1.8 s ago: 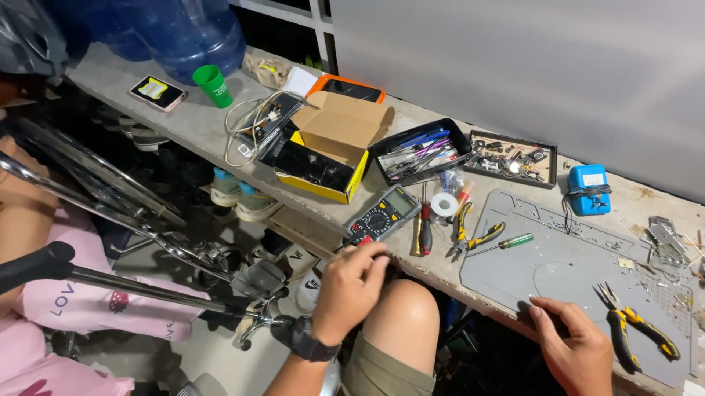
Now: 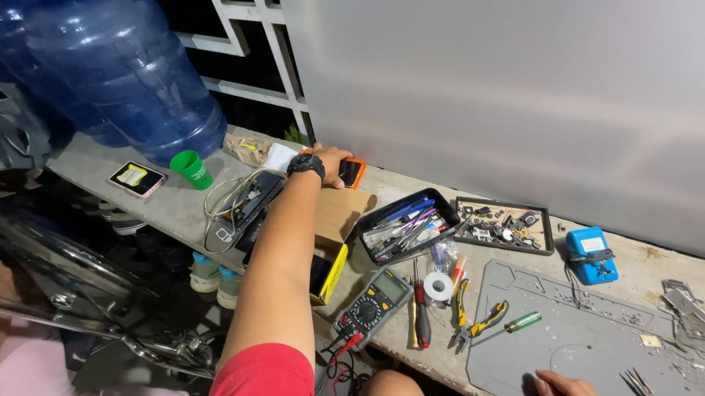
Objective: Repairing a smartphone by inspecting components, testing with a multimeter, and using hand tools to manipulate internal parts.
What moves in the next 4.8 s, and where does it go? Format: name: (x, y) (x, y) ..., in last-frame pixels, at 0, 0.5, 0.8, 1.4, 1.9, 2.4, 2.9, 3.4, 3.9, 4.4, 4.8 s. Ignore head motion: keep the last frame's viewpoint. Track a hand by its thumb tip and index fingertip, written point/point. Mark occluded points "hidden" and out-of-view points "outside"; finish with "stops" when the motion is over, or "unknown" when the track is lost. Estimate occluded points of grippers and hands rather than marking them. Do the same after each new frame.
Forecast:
rose-pink smartphone: (344, 171) (350, 172) (486, 278) outside outside outside outside outside outside outside hidden
left hand: (344, 185)/(351, 156) (334, 176)/(335, 171) (406, 262)/(418, 253) outside outside outside outside outside outside outside outside
right hand: (538, 379)/(538, 372) (546, 394)/(542, 390) (554, 383)/(545, 373) outside outside outside outside outside outside outside outside

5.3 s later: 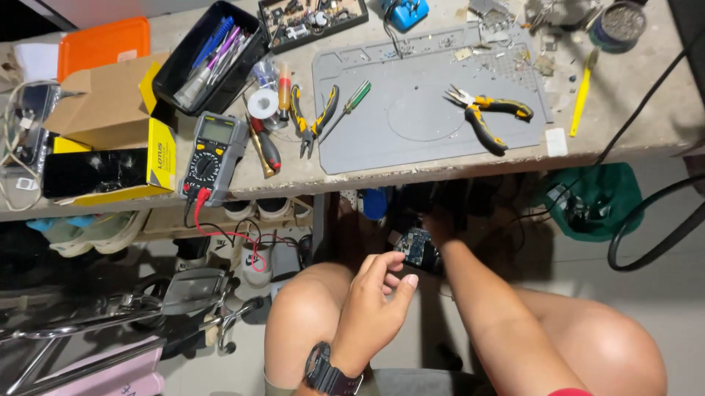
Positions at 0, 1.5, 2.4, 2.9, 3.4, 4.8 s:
dark phone display panel with flex cables: (30, 121) (30, 121) (26, 115) (22, 121) (23, 105) (583, 224)
left hand: (410, 279)/(406, 257) (62, 171)/(62, 179) (33, 138)/(3, 129) (16, 136)/outside (49, 148)/outside (282, 182)/(262, 157)
right hand: (423, 221)/(423, 226) (375, 258)/(363, 244) unknown

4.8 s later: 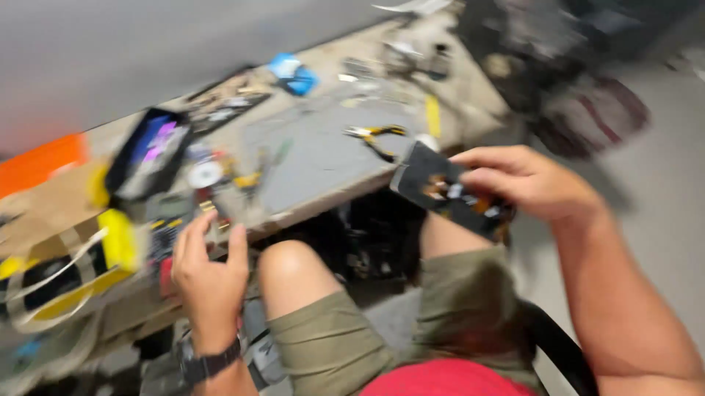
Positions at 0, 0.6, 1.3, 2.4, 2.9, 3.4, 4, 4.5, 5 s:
dark phone display panel with flex cables: (452, 192) (533, 223) hidden hidden hidden hidden hidden hidden hidden
bubble wrap sleeve: hidden hidden hidden outside outside outside (337, 190) (309, 169) (282, 200)
black phone with white label strip: hidden hidden hidden outside outside (12, 216) (376, 229) (363, 219) (346, 239)
left hand: (236, 229)/(215, 214) (422, 258)/(419, 249) (414, 253)/(410, 244) outside outside (41, 228)/(48, 203) (348, 200)/(327, 162) (291, 187)/(304, 172) (281, 204)/(318, 180)
right hand: (465, 178)/(445, 171) (541, 226)/(537, 214) (531, 173)/(527, 173) unknown

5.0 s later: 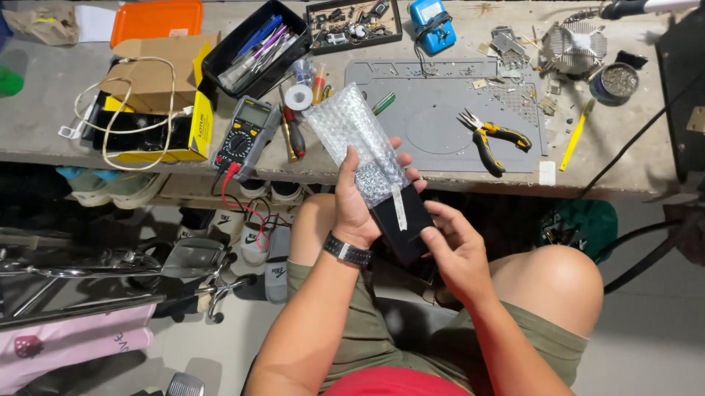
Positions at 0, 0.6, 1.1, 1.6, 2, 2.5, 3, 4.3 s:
bubble wrap sleeve: (355, 145) (342, 141) (334, 141) (356, 147) (398, 167) (355, 185) (323, 200) (432, 131)
black phone with white label strip: (397, 215) (394, 216) (393, 215) (404, 212) (415, 203) (370, 212) (332, 214) hidden
left hand: (352, 149)/(399, 141) (333, 149)/(383, 137) (325, 149)/(374, 136) (353, 155)/(394, 144) (412, 186)/(439, 178) (321, 154)/(356, 150) (304, 186)/(318, 175) (157, 183)/(170, 171)
right hand: (423, 230)/(426, 202) (441, 225)/(431, 213) (442, 226)/(432, 213) (446, 222)/(438, 209) (454, 216)/(449, 211) (407, 251)/(407, 219) (363, 240)/(368, 221) (400, 189)/(395, 209)

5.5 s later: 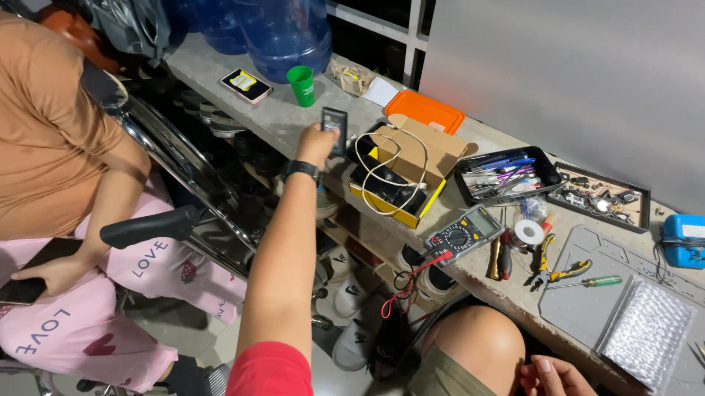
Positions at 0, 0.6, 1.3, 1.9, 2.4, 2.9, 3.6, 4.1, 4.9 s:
black phone back cover: (334, 131) (513, 315) (523, 322) (530, 337) (620, 357) (652, 371) (636, 369) (632, 366) (641, 367)
small dark phone battery: (332, 128) (515, 318) hidden hidden (571, 368) (570, 366) (547, 353) (523, 344) (523, 344)
left hand: (336, 130)/(336, 134) (508, 316)/(515, 300) (512, 319)/(526, 308) (518, 313)/(564, 321) (553, 321)/(600, 338) (576, 377)/(590, 333) (545, 328)/(557, 345) (515, 298)/(533, 345) (517, 298)/(531, 343)
right hand: (537, 359)/(531, 359) (522, 321)/(515, 306) (520, 342)/(546, 327) (540, 388)/(596, 367) outside/(646, 384) outside outside outside/(646, 392) outside

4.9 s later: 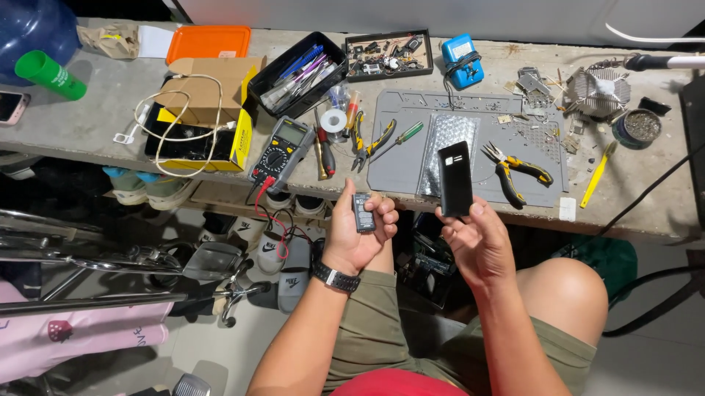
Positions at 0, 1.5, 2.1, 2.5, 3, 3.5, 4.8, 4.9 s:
black phone back cover: (455, 179) (445, 147) stops
small dark phone battery: (363, 212) (362, 207) (365, 213) (393, 215) (484, 230) (474, 227) (476, 261) (476, 264)
pale gold smartphone with cracked screen: hidden (164, 97) (137, 83) (141, 86) (406, 200) (408, 191) (442, 204) (446, 203)
left hand: (345, 177)/(367, 208) (165, 120)/(151, 105) (134, 93)/(117, 95) (155, 109)/(149, 77) (384, 188)/(461, 191) (378, 174)/(448, 170) (436, 202)/(441, 192) (439, 202)/(446, 186)
right hand: (473, 207)/(465, 198) (365, 212)/(367, 191) (369, 216)/(370, 199) (396, 222)/(400, 188) (488, 232)/(487, 204) (493, 221)/(475, 219) (469, 234)/(454, 217) (475, 233)/(459, 215)

